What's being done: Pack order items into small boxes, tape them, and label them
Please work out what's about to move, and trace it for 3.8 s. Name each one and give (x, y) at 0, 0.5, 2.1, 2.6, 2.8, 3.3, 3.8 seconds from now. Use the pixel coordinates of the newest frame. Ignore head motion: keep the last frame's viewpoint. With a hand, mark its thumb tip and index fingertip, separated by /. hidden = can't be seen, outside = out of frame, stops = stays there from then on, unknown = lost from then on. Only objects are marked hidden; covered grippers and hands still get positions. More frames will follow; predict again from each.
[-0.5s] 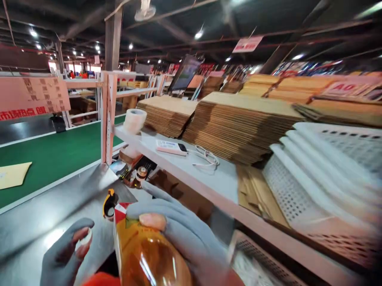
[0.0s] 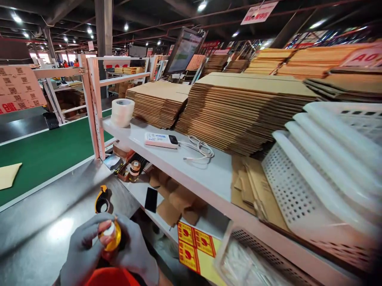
amber drink bottle: (111, 238) (124, 222) (128, 221) (128, 224) (129, 228) (129, 224) (129, 223)
white bottle cap: (108, 229) (116, 214) (127, 217) (126, 215) (124, 215) (126, 211) (127, 215)
left hand: (110, 231)/(114, 229) (121, 212)/(114, 214) (132, 223)/(124, 202) (126, 215)/(126, 207) (130, 219)/(128, 204) (126, 215)/(125, 201) (126, 216)/(128, 209)
right hand: (102, 250)/(106, 233) (119, 229)/(118, 215) unknown

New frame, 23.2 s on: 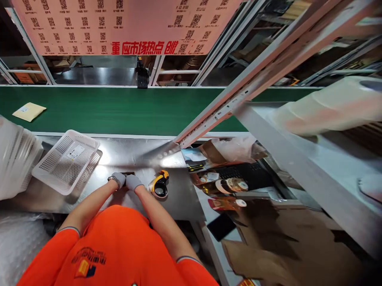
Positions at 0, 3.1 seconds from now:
small cardboard box: (127, 178) (122, 187)
right hand: (120, 175)/(122, 176) (129, 193)/(125, 186)

